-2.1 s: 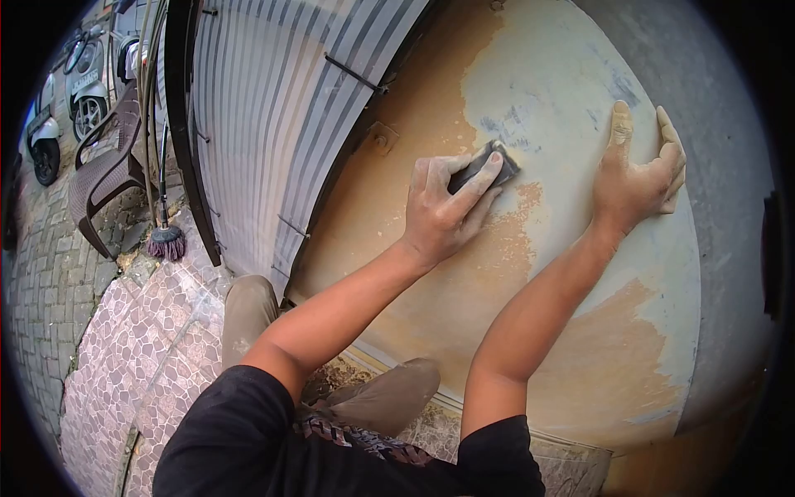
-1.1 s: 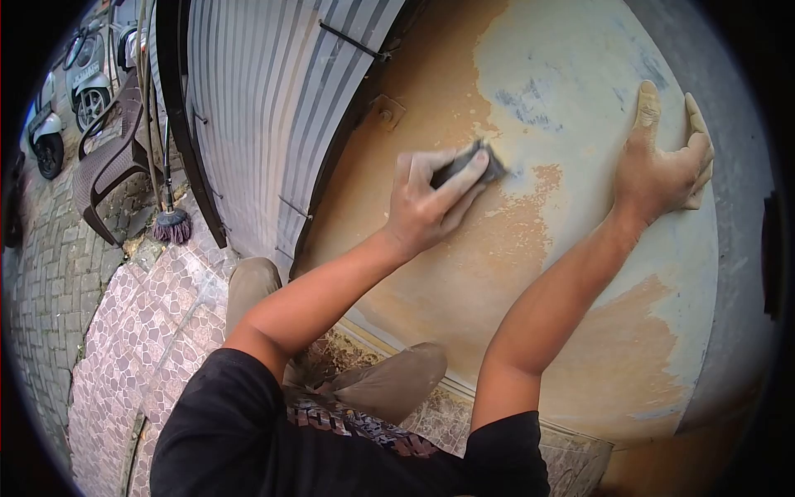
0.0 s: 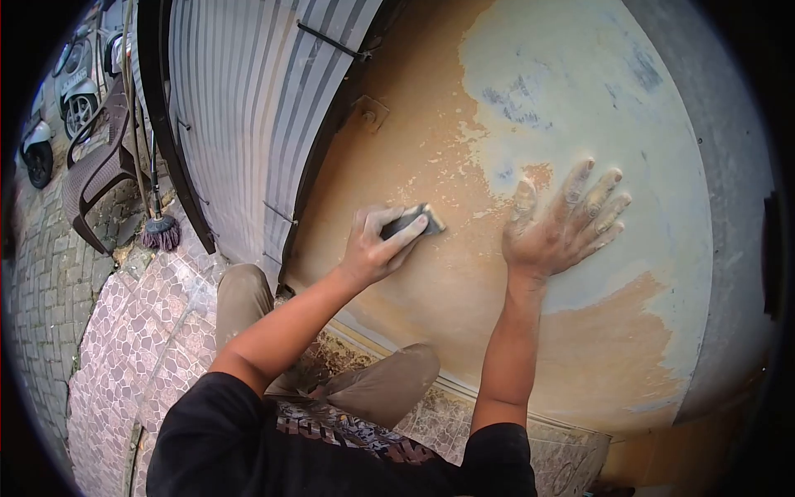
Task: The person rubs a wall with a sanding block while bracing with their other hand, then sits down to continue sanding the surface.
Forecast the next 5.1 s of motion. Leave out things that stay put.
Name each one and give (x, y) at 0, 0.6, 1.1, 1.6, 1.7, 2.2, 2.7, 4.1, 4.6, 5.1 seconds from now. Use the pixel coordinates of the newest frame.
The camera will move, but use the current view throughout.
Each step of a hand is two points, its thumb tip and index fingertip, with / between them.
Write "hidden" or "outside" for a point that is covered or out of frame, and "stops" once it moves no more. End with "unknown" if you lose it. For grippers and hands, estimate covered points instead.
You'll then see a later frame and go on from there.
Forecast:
wooden sanding block with dark gray sandpaper: (412, 225) (410, 259) (412, 277) (400, 275) (421, 264) (426, 264) (492, 220) (304, 326) (322, 352) (355, 345)
left hand: (411, 234)/(427, 221) (400, 268)/(424, 266) (401, 275)/(427, 280) (389, 276)/(412, 282) (405, 268)/(433, 273) (412, 272)/(442, 276) (468, 236)/(507, 226) (298, 313)/(313, 309) (309, 335)/(314, 342) (370, 249)/(349, 198)
right hand: (526, 179)/(587, 156) (495, 251)/(541, 244) (486, 261)/(528, 253) (488, 262)/(524, 251) (487, 265)/(523, 253) (487, 278)/(518, 257) (483, 302)/(528, 283) (327, 312)/(308, 301) (345, 338)/(322, 329) (374, 334)/(357, 326)

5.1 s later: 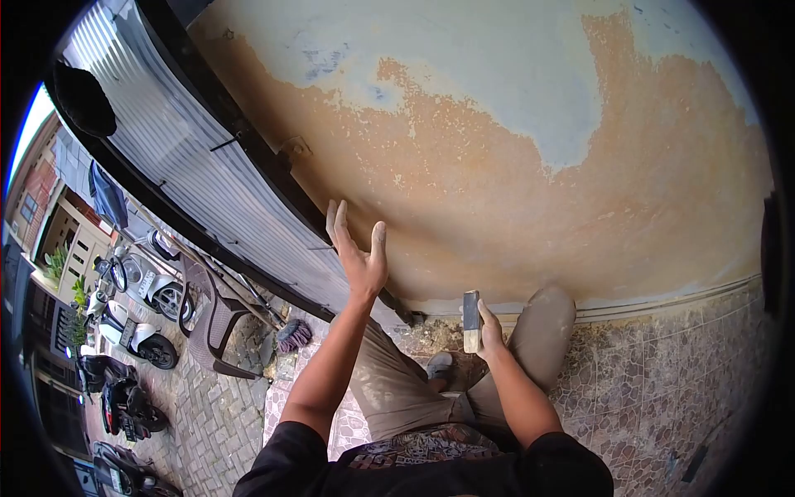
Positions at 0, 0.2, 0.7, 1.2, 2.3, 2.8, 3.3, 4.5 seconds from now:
wooden sanding block with dark gray sandpaper: (472, 319) (465, 316) (468, 309) (476, 307) (488, 303) (509, 312) (499, 323) (506, 316)
left hand: (382, 224)/(341, 203) (413, 197)/(361, 175) (459, 251)/(449, 223) (494, 258)/(520, 241) (463, 221)/(462, 193) (439, 246)/(432, 220) (429, 214)/(401, 180) (509, 232)/(541, 217)
right hand: (482, 299)/(466, 302) (475, 296)/(461, 299) (479, 291)/(468, 290) (488, 291)/(476, 290) (500, 286)/(490, 284) (519, 295)/(511, 292) (507, 306)/(500, 302) (518, 300)/(509, 296)

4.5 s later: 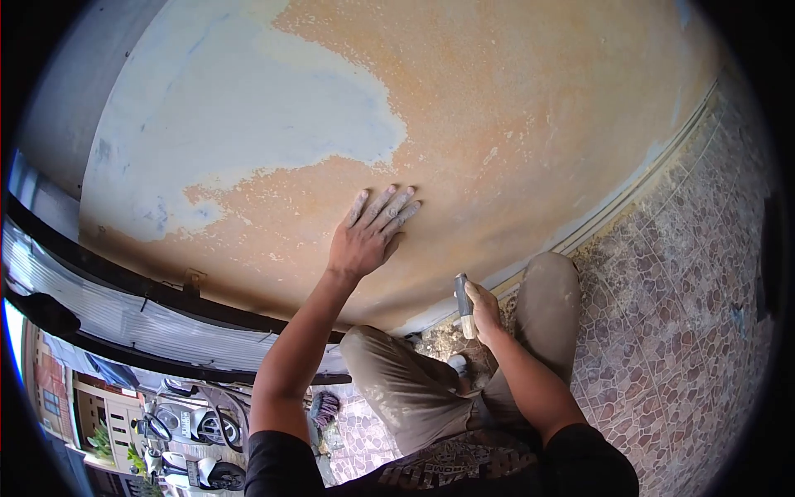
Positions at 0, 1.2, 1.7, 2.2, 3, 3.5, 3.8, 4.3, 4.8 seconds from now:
wooden sanding block with dark gray sandpaper: (465, 303) (360, 260) (388, 261) (393, 265) (406, 194) (408, 229) (435, 180) (421, 191) (397, 225)
left hand: (402, 235)/(420, 203) (207, 139)/(173, 114) (371, 286)/(343, 273) (379, 290)/(344, 277) (382, 285)/(349, 272) (380, 288)/(338, 278) (381, 291)/(342, 278) stops
right hand: (466, 283)/(459, 283) (360, 262)/(365, 242) (381, 270)/(381, 249) (389, 270)/(386, 251) (393, 197)/(404, 176) (399, 234)/(405, 217) (417, 184)/(440, 160) (392, 206)/(416, 180) (382, 232)/(397, 209)

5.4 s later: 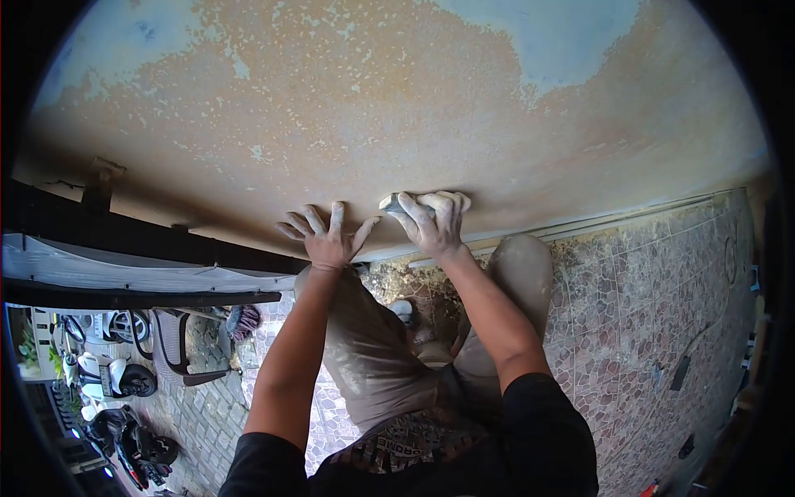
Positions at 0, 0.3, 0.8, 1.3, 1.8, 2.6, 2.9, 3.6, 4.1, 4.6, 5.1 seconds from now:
wooden sanding block with dark gray sandpaper: (405, 204) (443, 181) (412, 205) (410, 200) (442, 173) (421, 196) (436, 193) (529, 157) (504, 166) (440, 196) (419, 197)
right hand: (396, 209)/(405, 192) (422, 179)/(458, 163) (395, 206)/(406, 193) (394, 202)/(417, 184) (421, 177)/(449, 157) (398, 206)/(420, 183) (414, 193)/(443, 177) (485, 150)/(533, 148) (473, 157)/(522, 152) (436, 190)/(472, 176) (400, 197)/(427, 176)

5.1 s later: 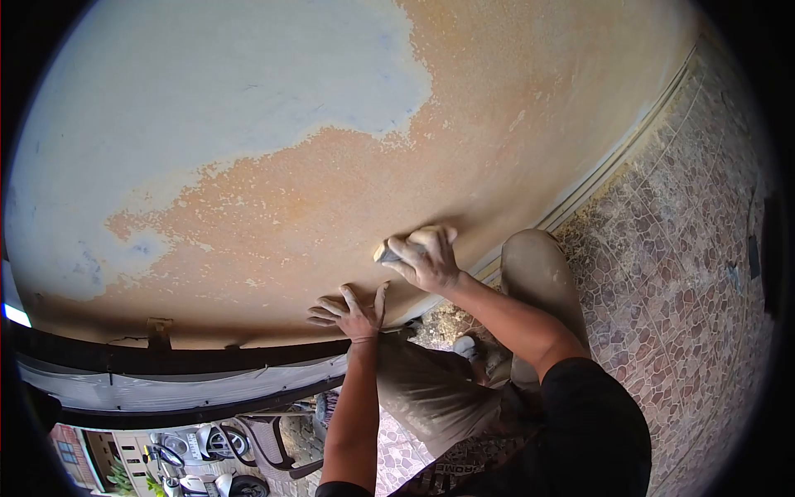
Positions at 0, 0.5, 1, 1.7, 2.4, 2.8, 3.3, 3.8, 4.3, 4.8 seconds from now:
wooden sanding block with dark gray sandpaper: (397, 253) (418, 192) (431, 160) (416, 224) (403, 257) (397, 256) (386, 252) (434, 178) (454, 163) (412, 196)
right hand: (387, 259)/(391, 236) (391, 205)/(421, 171) (390, 187)/(423, 152) (401, 233)/(416, 208) (392, 266)/(393, 245) (387, 266)/(386, 246) (379, 260)/(374, 242) (412, 181)/(439, 150) (408, 186)/(450, 149) (384, 210)/(418, 174)

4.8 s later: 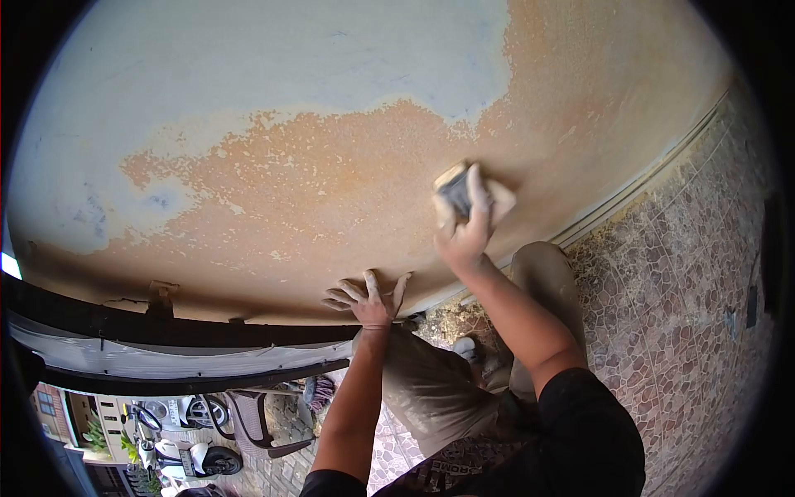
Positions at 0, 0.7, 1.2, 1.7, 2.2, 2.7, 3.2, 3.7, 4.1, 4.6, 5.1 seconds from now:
wooden sanding block with dark gray sandpaper: (460, 190) (497, 164) (496, 167) (448, 226) (419, 259) (421, 245) (450, 204) (478, 173) (456, 196) (491, 153) (448, 214)
right hand: (427, 200)/(470, 169) (470, 166)/(512, 136) (461, 172)/(501, 150) (429, 230)/(454, 210) (408, 263)/(419, 246) (410, 251)/(421, 233) (426, 216)/(454, 186) (448, 178)/(492, 146) (431, 199)/(464, 172) (456, 158)/(498, 131) (428, 222)/(450, 199)

